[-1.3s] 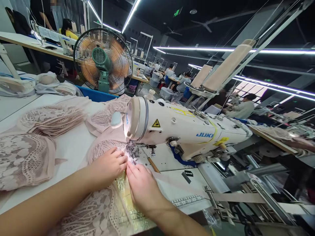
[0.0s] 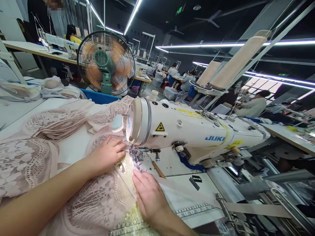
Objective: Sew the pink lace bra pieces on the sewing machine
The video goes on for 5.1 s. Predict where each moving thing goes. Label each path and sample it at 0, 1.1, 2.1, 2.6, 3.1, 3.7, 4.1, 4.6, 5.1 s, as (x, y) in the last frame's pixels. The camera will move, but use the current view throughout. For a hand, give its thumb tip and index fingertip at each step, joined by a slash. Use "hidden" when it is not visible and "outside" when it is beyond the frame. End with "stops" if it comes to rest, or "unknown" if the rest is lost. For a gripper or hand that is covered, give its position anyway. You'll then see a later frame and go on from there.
pink lace bra piece: (106, 180) (111, 183) (116, 181) (118, 179) (122, 174) (121, 166) (121, 159) (120, 155) (119, 152)
left hand: (115, 157)/(125, 156) (116, 169)/(117, 174) (125, 165)/(126, 167) (125, 160)/(127, 161) (124, 183)/(124, 162) (109, 171)/(117, 149) (109, 160)/(116, 140) (111, 152)/(114, 140) (114, 146)/(115, 142)
right hand: (138, 192)/(130, 176) (132, 192)/(127, 186) (134, 178)/(131, 171) (135, 175)/(131, 166) (137, 179)/(133, 179) (133, 176)/(131, 164) (132, 177)/(130, 164) (134, 179)/(131, 170) (132, 181)/(129, 173)

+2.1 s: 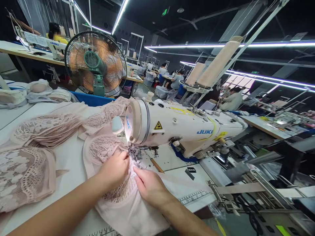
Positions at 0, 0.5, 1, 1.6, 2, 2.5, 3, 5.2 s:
pink lace bra piece: (118, 182) (119, 180) (123, 174) (121, 166) (121, 160) (119, 156) (118, 153) (108, 135)
left hand: (125, 166)/(126, 168) (125, 160)/(126, 161) (126, 182)/(124, 163) (109, 173)/(116, 150) (108, 162)/(114, 142) (110, 154)/(112, 142) (113, 148)/(114, 143) unknown
right hand: (136, 177)/(131, 171) (136, 174)/(131, 166) (138, 178)/(134, 178) (134, 175)/(131, 164) (134, 176)/(130, 164) (135, 177)/(131, 170) (134, 180)/(130, 173) (142, 182)/(131, 160)

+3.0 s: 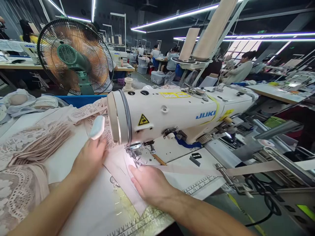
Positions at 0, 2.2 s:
pink lace bra piece: (114, 154) (100, 137)
right hand: (134, 179)/(130, 172) (143, 179)/(130, 158)

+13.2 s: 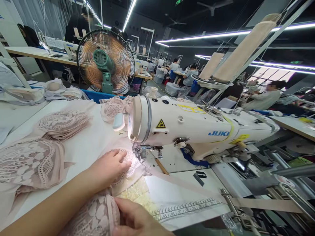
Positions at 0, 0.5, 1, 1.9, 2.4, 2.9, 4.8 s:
pink lace bra piece: (106, 193) (108, 194) (110, 193) (113, 185) (111, 184) (106, 180) (120, 177)
left hand: (117, 170)/(129, 165) (126, 199)/(127, 201) (130, 192)/(130, 186) (126, 164)/(131, 161) (125, 159)/(130, 153) (125, 152)/(127, 149) (128, 158)/(128, 164)
right hand: outside/(97, 216) (154, 193)/(142, 190) (147, 191)/(136, 180) (135, 176)/(133, 156) (137, 177)/(134, 160) (134, 195)/(132, 188) (143, 174)/(136, 173)

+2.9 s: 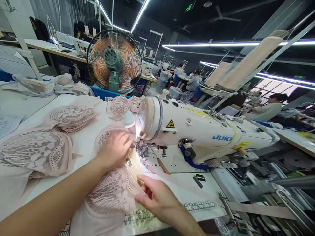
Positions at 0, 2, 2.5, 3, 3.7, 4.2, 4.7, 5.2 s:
pink lace bra piece: (111, 174) (124, 173) (124, 170) (127, 166) (125, 152) (125, 142) (124, 137) (123, 131)
left hand: (130, 149)/(131, 147) (132, 154)/(132, 160) (128, 153)/(130, 155) (121, 181)/(124, 149) (118, 154)/(116, 135) (117, 140)/(113, 128) (131, 190)/(138, 175) (129, 181)/(133, 180)
right hand: (137, 190)/(135, 184) (145, 171)/(138, 170) (142, 168)/(137, 161) unknown

